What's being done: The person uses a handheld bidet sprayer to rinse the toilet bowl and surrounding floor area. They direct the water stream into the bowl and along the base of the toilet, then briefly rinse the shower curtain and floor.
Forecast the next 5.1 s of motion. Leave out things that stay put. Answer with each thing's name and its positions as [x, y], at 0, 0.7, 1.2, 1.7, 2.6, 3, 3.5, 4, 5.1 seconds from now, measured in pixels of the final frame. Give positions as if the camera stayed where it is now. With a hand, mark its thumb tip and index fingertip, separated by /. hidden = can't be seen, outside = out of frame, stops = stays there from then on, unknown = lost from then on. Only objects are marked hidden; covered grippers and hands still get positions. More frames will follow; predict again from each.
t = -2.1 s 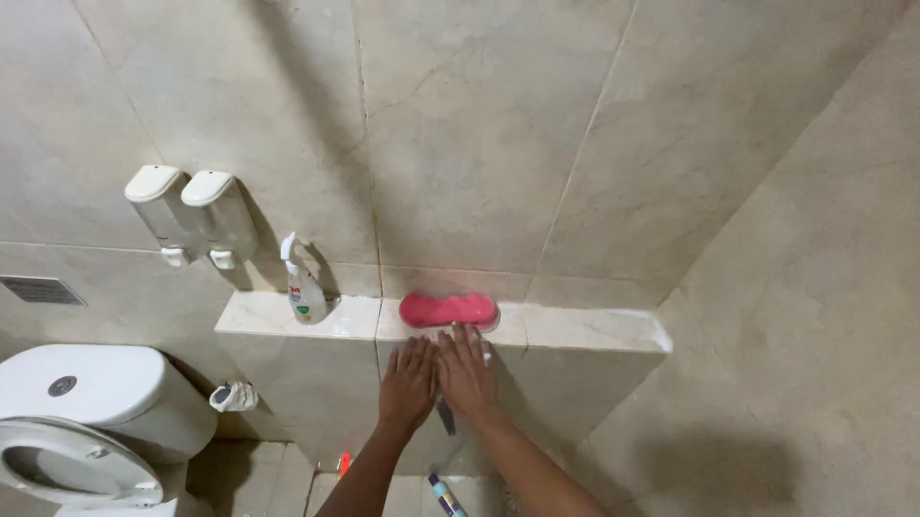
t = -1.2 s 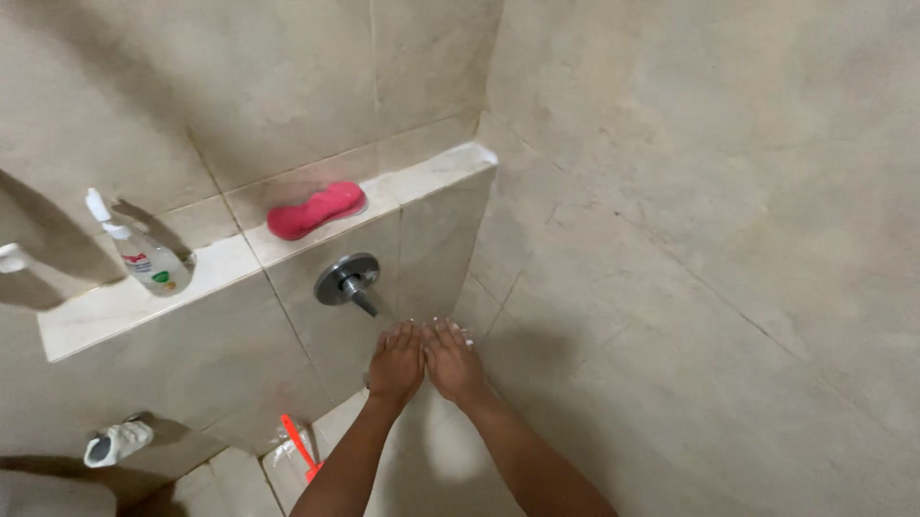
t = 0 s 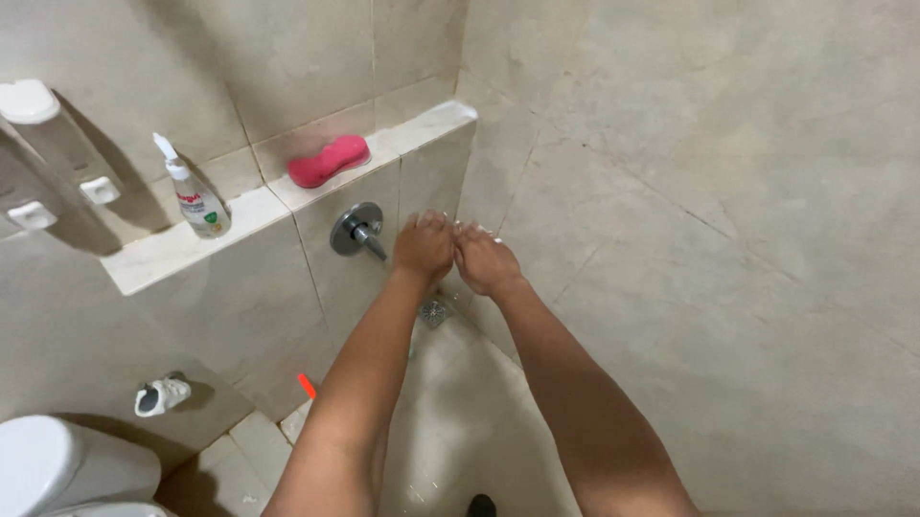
left hand: [449, 237]/[446, 223] [437, 311]/[438, 294] [401, 378]/[402, 350] [347, 453]/[355, 417] outside outside outside outside outside
right hand: [456, 248]/[455, 227] [439, 322]/[443, 301] [402, 384]/[407, 355] [348, 456]/[364, 423] outside outside outside outside outside

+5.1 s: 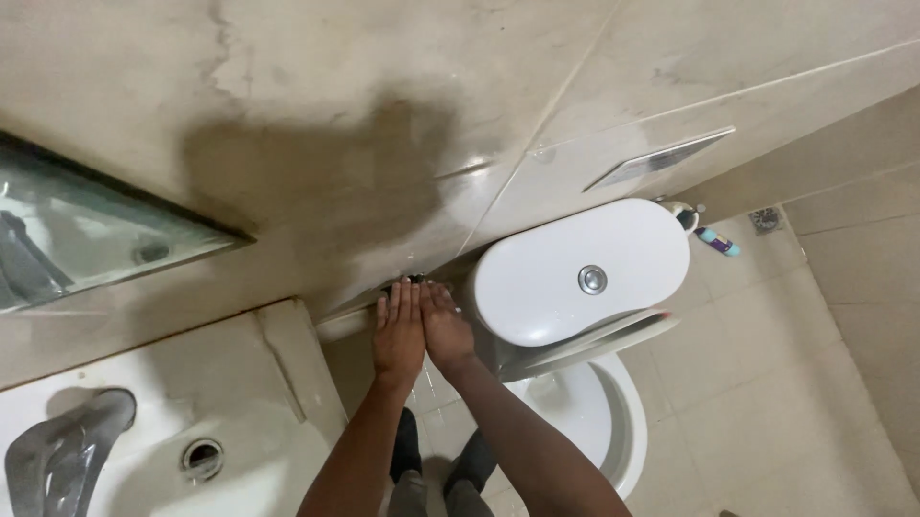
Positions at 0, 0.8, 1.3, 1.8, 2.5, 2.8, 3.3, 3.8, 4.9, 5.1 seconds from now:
white handheld bidet sprayer with hose: hidden hidden hidden [585, 437] [750, 509] outside [856, 488] outside outside outside
left hand: [418, 317]/[414, 283] [421, 331]/[420, 297] [446, 362]/[460, 329] [555, 419]/[573, 393] [727, 503]/[732, 477] outside/[771, 515] [833, 474]/[857, 448] outside outside outside
right hand: [428, 314]/[424, 284] [434, 335]/[433, 305] [467, 375]/[467, 346] [578, 450]/[591, 417] [698, 488]/[738, 490] [708, 476]/[724, 479] [765, 447]/[793, 437] [851, 336]/[896, 305] outside outside

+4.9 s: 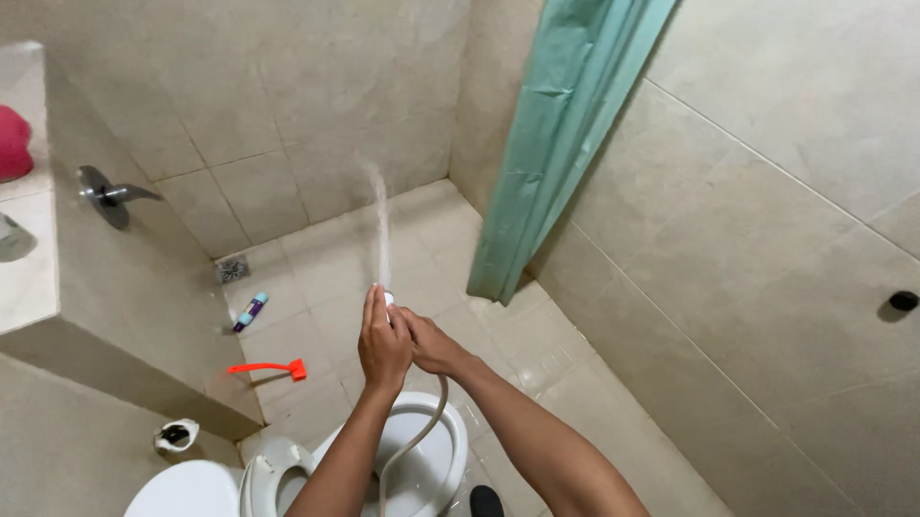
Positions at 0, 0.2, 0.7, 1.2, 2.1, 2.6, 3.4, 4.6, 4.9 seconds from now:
white handheld bidet sprayer with hose: [390, 303] [423, 297] [403, 320] [316, 350] [412, 320] [433, 319] [347, 338] [421, 327] [422, 328]
left hand: [390, 304]/[380, 285] [423, 301]/[414, 281] [402, 319]/[392, 303] [316, 352]/[299, 336] [409, 320]/[400, 303] [430, 315]/[425, 295] [347, 341]/[334, 319] [416, 321]/[411, 297] [416, 321]/[411, 298]
right hand: [393, 331]/[388, 309] [422, 327]/[418, 306] [405, 344]/[398, 327] [329, 376]/[318, 358] [412, 346]/[405, 326] [431, 340]/[424, 318] [352, 366]/[344, 344] [417, 342]/[413, 322] [416, 342]/[412, 324]

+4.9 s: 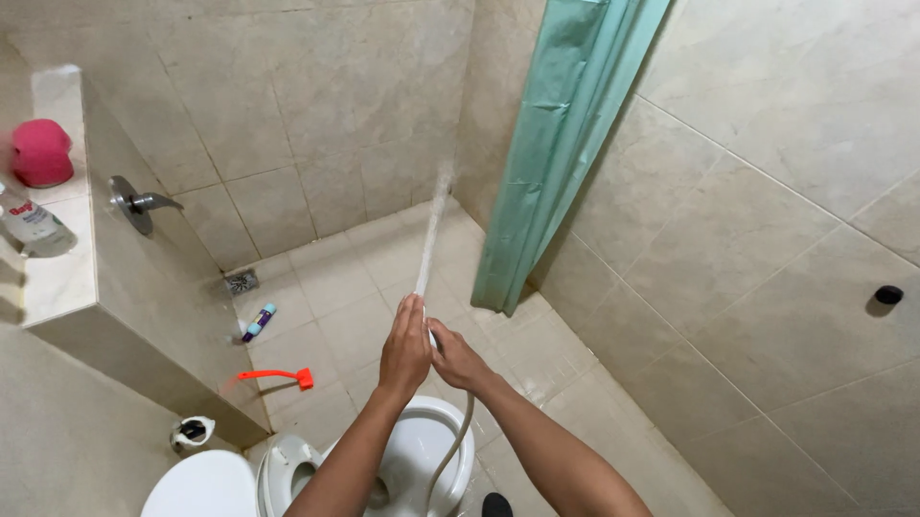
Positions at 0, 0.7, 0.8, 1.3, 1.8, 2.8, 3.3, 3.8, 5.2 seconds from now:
white handheld bidet sprayer with hose: [428, 327] [415, 333] [407, 336] [347, 364] [287, 412] [268, 456] [298, 424] [286, 442] [299, 423]
left hand: [422, 321]/[417, 298] [412, 331]/[405, 310] [404, 334]/[396, 314] [346, 365]/[332, 347] [286, 413]/[267, 398] [262, 457]/[244, 445] [293, 423]/[274, 405] [278, 441]/[260, 427] [292, 423]/[276, 406]
right hand: [422, 341]/[419, 324] [414, 350]/[408, 332] [407, 356]/[399, 338] [356, 388]/[344, 371] [302, 434]/[289, 415] [283, 475]/[268, 458] [308, 443]/[297, 426] [298, 462]/[282, 445] [312, 443]/[298, 428]

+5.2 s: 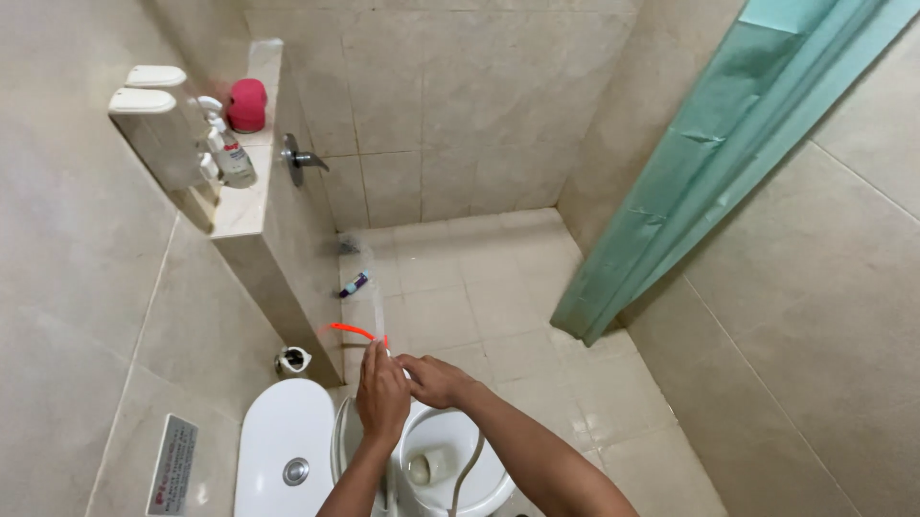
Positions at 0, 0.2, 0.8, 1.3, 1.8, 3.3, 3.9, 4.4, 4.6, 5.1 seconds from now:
white handheld bidet sprayer with hose: [395, 362] [425, 350] [520, 330] [509, 339] [446, 347] [518, 336] [451, 333] [362, 336] [331, 343] [272, 357]
left hand: [390, 360]/[380, 342] [422, 348]/[411, 329] [518, 320]/[514, 302] [505, 331]/[501, 312] [440, 340]/[433, 320] [515, 324]/[512, 304] [448, 325]/[442, 306] [361, 338]/[350, 317] [327, 343]/[313, 320] [268, 360]/[246, 334]
right hand: [403, 382]/[393, 366] [429, 369]/[421, 352] [518, 343]/[515, 324] [506, 351]/[501, 334] [446, 362]/[440, 343] [514, 344]/[510, 325] [451, 345]/[444, 328] [370, 360]/[358, 340] [339, 363]/[326, 346] [287, 378]/[269, 360]

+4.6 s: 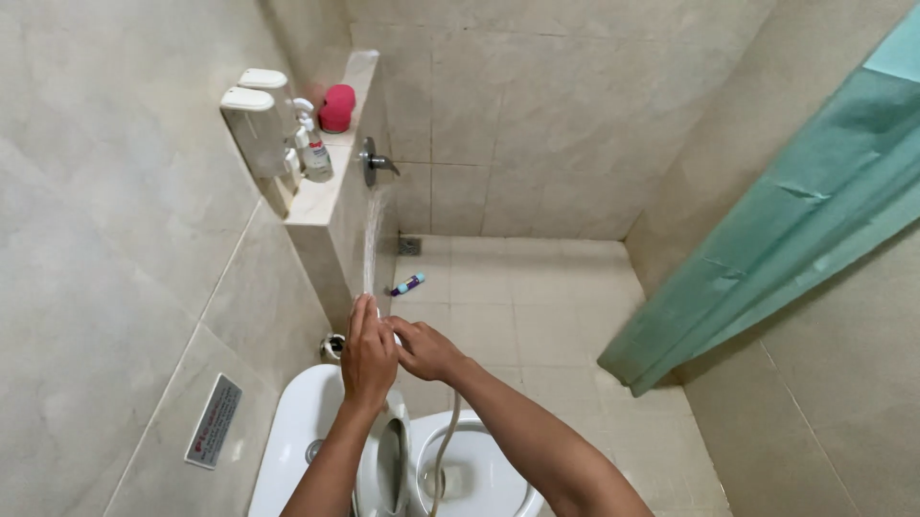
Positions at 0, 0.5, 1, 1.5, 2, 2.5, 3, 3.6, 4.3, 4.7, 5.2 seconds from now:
white handheld bidet sprayer with hose: [384, 322] [332, 323] [373, 303] [370, 299] [369, 293] [401, 281] [386, 279] [403, 282] [398, 270] [395, 259] [416, 261]
left hand: [380, 320]/[371, 297] [329, 324]/[313, 299] [368, 302]/[356, 278] [368, 300]/[354, 272] [369, 297]/[354, 268] [397, 281]/[384, 253] [385, 279]/[372, 251] [396, 275]/[383, 247] [392, 268]/[381, 239] [391, 259]/[380, 228] [412, 255]/[403, 226]
right hand: [388, 341]/[378, 324] [342, 345]/[329, 325] [379, 325]/[366, 306] [378, 322]/[365, 302] [378, 318]/[363, 297] [403, 300]/[392, 285] [396, 300]/[382, 279] [403, 296]/[387, 271] [400, 288]/[386, 270] [399, 277]/[387, 259] [416, 275]/[406, 253]

